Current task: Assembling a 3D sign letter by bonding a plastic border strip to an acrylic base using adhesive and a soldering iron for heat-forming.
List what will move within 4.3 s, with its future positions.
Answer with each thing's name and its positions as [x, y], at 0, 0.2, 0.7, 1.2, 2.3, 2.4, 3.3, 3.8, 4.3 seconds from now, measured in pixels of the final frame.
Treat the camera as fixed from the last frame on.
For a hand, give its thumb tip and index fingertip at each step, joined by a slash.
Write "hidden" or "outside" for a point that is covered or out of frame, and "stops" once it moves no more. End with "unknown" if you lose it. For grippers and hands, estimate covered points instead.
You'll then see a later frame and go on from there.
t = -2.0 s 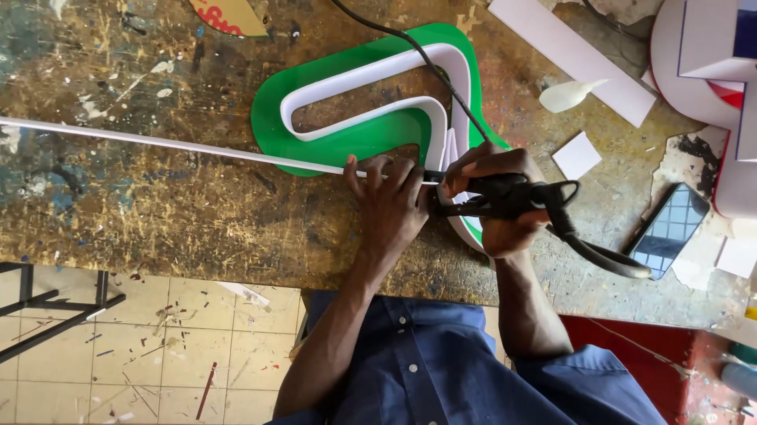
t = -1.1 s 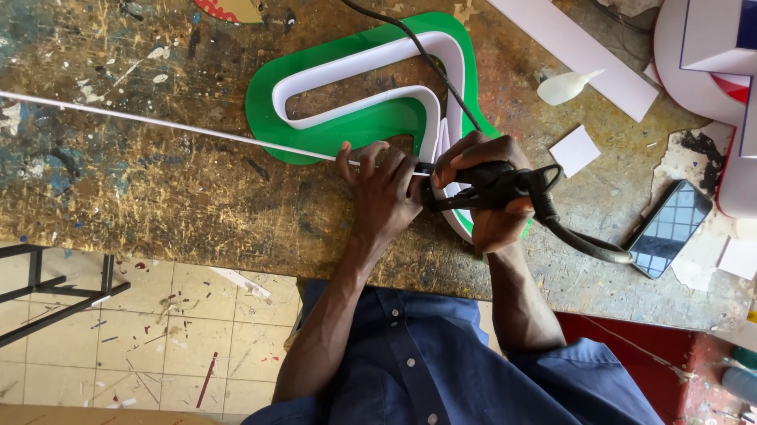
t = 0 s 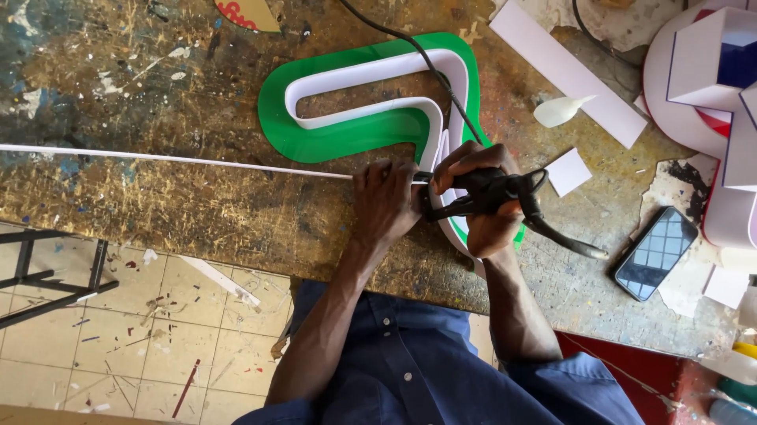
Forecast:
black corded heat-bending tongs: [484, 192] [494, 201] [496, 212] [490, 224] [481, 229] [507, 221] outside [305, 13] [305, 13]
green acrylic letter base with white walls: [408, 122] [408, 122] [408, 122] [408, 122] [408, 122] [408, 122] [408, 122] [408, 122] [461, 140]
long white plastic border strip: [317, 174] [318, 173] [318, 172] [315, 167] [309, 165] [309, 164] [303, 175] [320, 152] [343, 150]
left hand: [420, 178]/[416, 171] [420, 178]/[415, 170] [421, 179]/[415, 168] [422, 178]/[414, 164] [412, 184]/[408, 157] [404, 182]/[405, 151] [371, 185]/[393, 170] [374, 178]/[398, 170] [407, 164]/[422, 153]
right hand: [527, 214]/[452, 172] [532, 213]/[453, 172] [527, 214]/[452, 171] [530, 207]/[453, 169] [549, 206]/[466, 149] [599, 195]/[507, 133] outside [422, 231]/[444, 196] [468, 179]/[478, 158]

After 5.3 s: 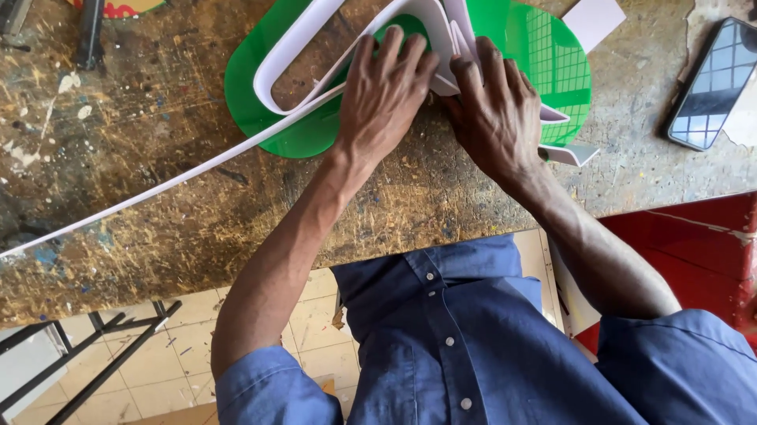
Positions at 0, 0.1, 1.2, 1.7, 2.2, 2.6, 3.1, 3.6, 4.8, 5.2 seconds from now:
long white plastic border strip: [313, 104] [317, 101] [308, 120] [308, 127] [322, 118] [320, 120] [299, 140] [300, 139] [453, 63] [341, 213]
left hand: [414, 74]/[418, 55] [418, 78]/[434, 51] [409, 69]/[431, 55] [422, 66]/[434, 55] [418, 66]/[434, 64] [415, 68]/[448, 48] [414, 83]/[440, 51] [378, 72]/[386, 64] [416, 28]/[445, 20] [416, 75]/[440, 77]
right hand: [444, 87]/[461, 61] [455, 88]/[459, 59] [460, 94]/[463, 103] [453, 95]/[467, 101] [457, 96]/[465, 101] [461, 94]/[470, 102] [469, 89]/[473, 101] [468, 91]/[472, 97] [464, 91]/[469, 95] [477, 117]/[487, 123]

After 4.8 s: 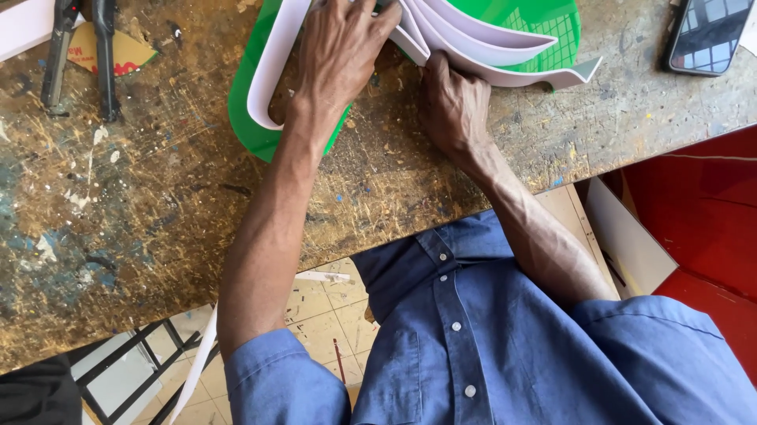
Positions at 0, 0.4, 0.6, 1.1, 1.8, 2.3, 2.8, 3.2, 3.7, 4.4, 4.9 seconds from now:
green acrylic letter base with white walls: [405, 19] [407, 29] [408, 30] [415, 25] outside outside outside [371, 25] [366, 32] stops
long white plastic border strip: [408, 45] [331, 208] [333, 213] [335, 182] [342, 147] [352, 154] [337, 171] [327, 207] [395, 82] stops
left hand: [364, 22]/[387, 7] [375, 65]/[397, 62] [369, 84]/[404, 54] [367, 63]/[390, 53] [364, 33]/[360, 33] [373, 42]/[371, 43] [355, 62]/[358, 62] [353, 100]/[363, 79] [366, 91]/[358, 85] [365, 83]/[358, 84] [377, 89]/[359, 82]
right hand: [428, 70]/[432, 72] [447, 92]/[457, 96] [448, 89]/[457, 100] [439, 95]/[451, 66] [437, 33]/[426, 19] [440, 34]/[433, 29] [422, 58]/[421, 52] [417, 86]/[419, 91] [418, 89]/[422, 94] stops

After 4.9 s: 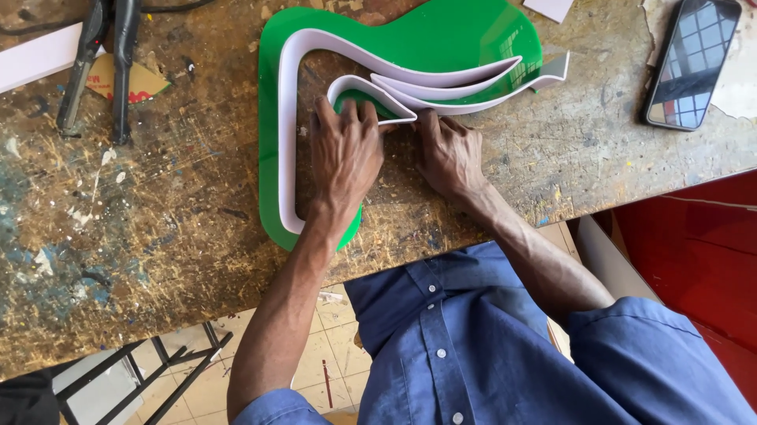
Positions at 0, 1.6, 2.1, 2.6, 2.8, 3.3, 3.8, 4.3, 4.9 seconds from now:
green acrylic letter base with white walls: [371, 76] [368, 78] [371, 79] [371, 91] [369, 93] [361, 82] stops
long white plastic border strip: [395, 122] [329, 202] [327, 198] [327, 203] [322, 189] [317, 179] [315, 175] [318, 178] [313, 168]
small white glue bottle: hidden hidden hidden outside outside [338, 64] [347, 84] [350, 85] [338, 61]
left hand: [378, 127]/[361, 121] [375, 130]/[374, 134] [379, 128]/[369, 129] [370, 133]/[373, 133] [363, 120]/[370, 129] [369, 112]/[361, 83] [394, 102]/[367, 80] [367, 115]/[368, 91] [365, 106]/[361, 87]

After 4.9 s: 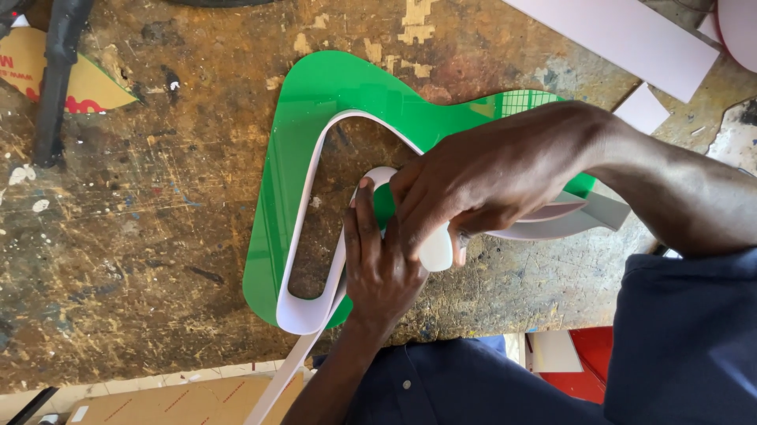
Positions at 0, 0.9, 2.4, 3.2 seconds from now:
green acrylic letter base with white walls: [394, 146] [394, 146] [415, 144] [415, 148]
long white plastic border strip: [339, 293] [341, 307] [331, 313] [327, 340]
small white glue bottle: [435, 249] [528, 38] [552, 104] [552, 104]
left hand: [418, 228]/[415, 197] [414, 229]/[414, 243] [403, 222]/[403, 213] [402, 211]/[421, 219]
right hand: [448, 242]/[402, 272] [500, 63]/[514, 34] [459, 238]/[455, 237] [462, 239]/[448, 239]

